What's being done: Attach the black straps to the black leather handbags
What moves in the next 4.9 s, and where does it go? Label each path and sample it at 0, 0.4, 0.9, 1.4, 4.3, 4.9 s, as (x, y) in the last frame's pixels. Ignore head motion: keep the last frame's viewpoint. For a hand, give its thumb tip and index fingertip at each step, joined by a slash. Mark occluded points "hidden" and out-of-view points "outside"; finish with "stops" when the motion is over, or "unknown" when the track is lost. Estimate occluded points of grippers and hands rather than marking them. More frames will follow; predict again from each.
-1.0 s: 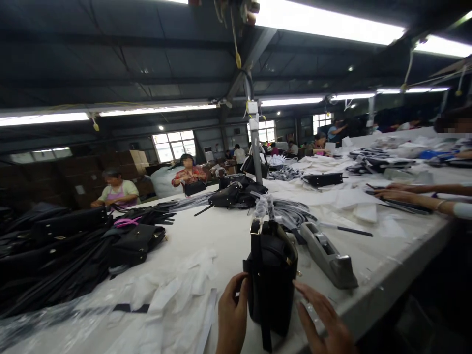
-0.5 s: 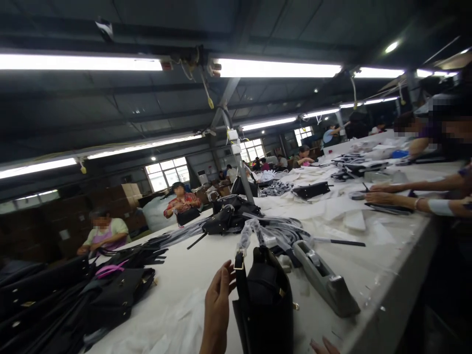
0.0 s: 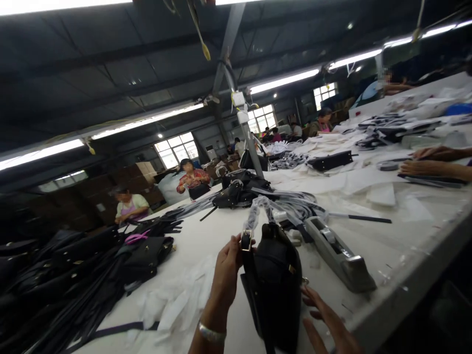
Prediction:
black leather handbag: (274, 287) (272, 287) (271, 288) (265, 287) hidden (264, 293)
black strap with gold buckle: (247, 252) (247, 254) (247, 254) (247, 254) hidden (294, 268)
left hand: (235, 236)/(247, 236) (237, 244)/(249, 243) (236, 254)/(246, 250) (236, 256)/(246, 252) unknown

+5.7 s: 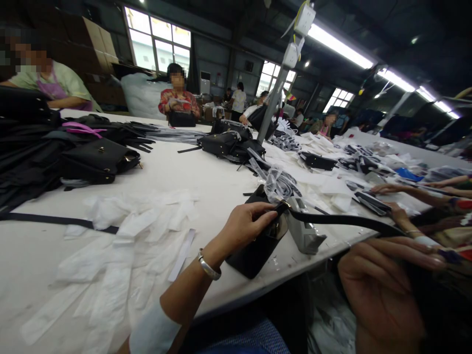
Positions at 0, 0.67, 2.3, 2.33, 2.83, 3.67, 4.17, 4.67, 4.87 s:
black leather handbag: (260, 239) (257, 232) (278, 221) (277, 220) (259, 228) (245, 225) (251, 225) (265, 242) (269, 245)
black strap with gold buckle: (336, 219) (311, 218) (309, 234) (308, 235) (310, 233) (300, 225) (302, 221) (281, 223) (281, 217)
left hand: (274, 214)/(279, 210) (263, 237)/(261, 225) unknown
right hand: (417, 249)/(430, 255) (298, 223)/(295, 219) (282, 230)/(278, 233) (283, 230)/(279, 234) (276, 232)/(275, 233) (268, 230)/(269, 229) (272, 236)/(273, 240) (272, 253)/(270, 239) (273, 246)/(260, 234)

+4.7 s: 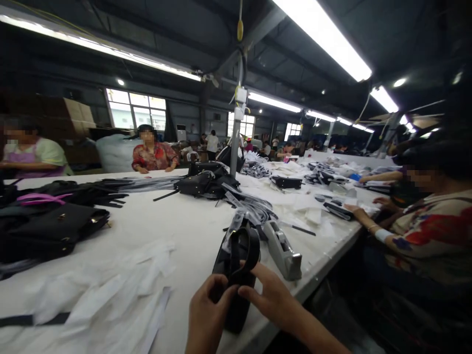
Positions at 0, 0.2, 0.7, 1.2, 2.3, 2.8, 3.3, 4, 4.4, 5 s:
black leather handbag: (235, 275) (237, 278) (240, 269) (238, 271) (233, 264) (235, 261) (233, 265) (234, 262) (233, 261) (236, 280)
black strap with gold buckle: (247, 251) (244, 246) (244, 265) (244, 248) (242, 243) (249, 242) (246, 244) (247, 245) (249, 249) (234, 252)
left hand: (236, 282)/(229, 289) (238, 287)/(231, 293) (233, 288)/(234, 299) (224, 339)/(225, 350) (229, 287)/(229, 282) (233, 280)/(234, 278) (233, 282)/(231, 280) (235, 283)/(233, 282) (234, 282)/(232, 284) (238, 224)/(248, 233)
right hand: (242, 285)/(239, 271) (234, 278)/(226, 268) (239, 263)/(231, 257) (244, 235)/(243, 237) (238, 271)/(236, 262) (240, 278)/(238, 271) (238, 278)/(237, 269) (240, 280)/(240, 274) (239, 280)/(237, 274) (239, 258)/(230, 252)

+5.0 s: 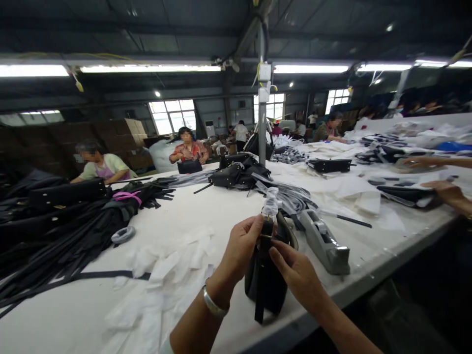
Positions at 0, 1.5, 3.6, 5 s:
black leather handbag: (267, 267) (302, 280) (270, 268) (263, 252)
black strap with gold buckle: (264, 241) (281, 245) (262, 243) (243, 228)
left hand: (265, 215)/(278, 224) (305, 212)/(301, 222) (267, 253)/(261, 232) (201, 249)/(203, 243)
right hand: (269, 247)/(261, 241) (287, 229)/(274, 242) (300, 250)/(300, 237) (291, 258)/(285, 243)

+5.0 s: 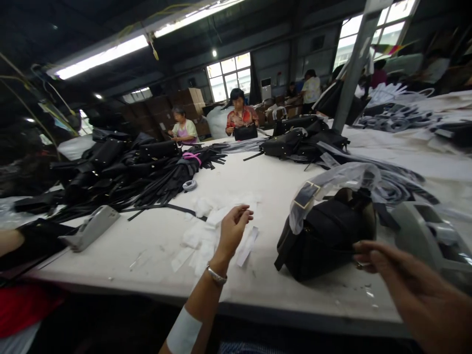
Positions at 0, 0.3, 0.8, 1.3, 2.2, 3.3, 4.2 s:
black strap with gold buckle: (301, 204) (301, 204) (303, 211) (306, 209) (303, 210) (310, 211) (303, 206)
small translucent plastic sleeve: hidden hidden (254, 205) (253, 204) (242, 211) (251, 286) (259, 290)
left hand: (250, 212)/(252, 207) (247, 239)/(244, 233) (261, 218)/(262, 214) (253, 198)/(253, 197) (241, 208)/(241, 206) (255, 292)/(249, 281) (273, 266)/(271, 263)
right hand: (376, 258)/(367, 237) (284, 272)/(286, 255) (273, 265)/(269, 261) (282, 273)/(281, 267) (274, 270)/(271, 255) (274, 270)/(273, 269) (293, 259)/(283, 263)

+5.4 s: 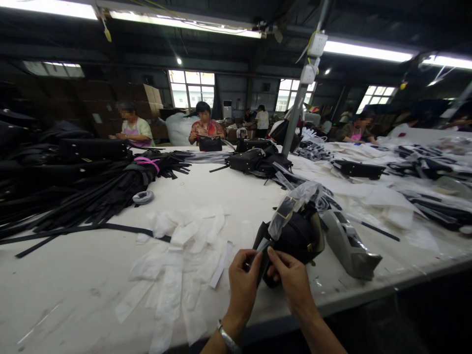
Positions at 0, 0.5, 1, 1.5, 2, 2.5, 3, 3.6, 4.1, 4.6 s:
black strap with gold buckle: (280, 218) (278, 219) (280, 222) (276, 224) (276, 223) (275, 226) (282, 229) (296, 238) (305, 249) (308, 247)
small translucent plastic sleeve: (261, 258) (264, 255) (257, 281) (266, 258) (269, 256) (268, 258) (269, 262) (271, 274) (278, 277) (280, 277)
left hand: (261, 253)/(260, 257) (265, 264)/(272, 259) (247, 270)/(252, 273) (273, 266)/(266, 263) (278, 267)/(268, 261) (276, 268)/(266, 262) (273, 269)/(272, 265) (269, 272)/(272, 290) (279, 281)/(278, 301) (276, 283)/(275, 298)
right hand: (267, 248)/(265, 256) (266, 249)/(266, 261) (270, 250)/(269, 268) (320, 250)/(313, 253) (363, 237)/(360, 240) (379, 265)/(375, 269) (283, 271)/(279, 283) (277, 272)/(273, 285) (270, 272)/(262, 272) (272, 281)/(268, 283)

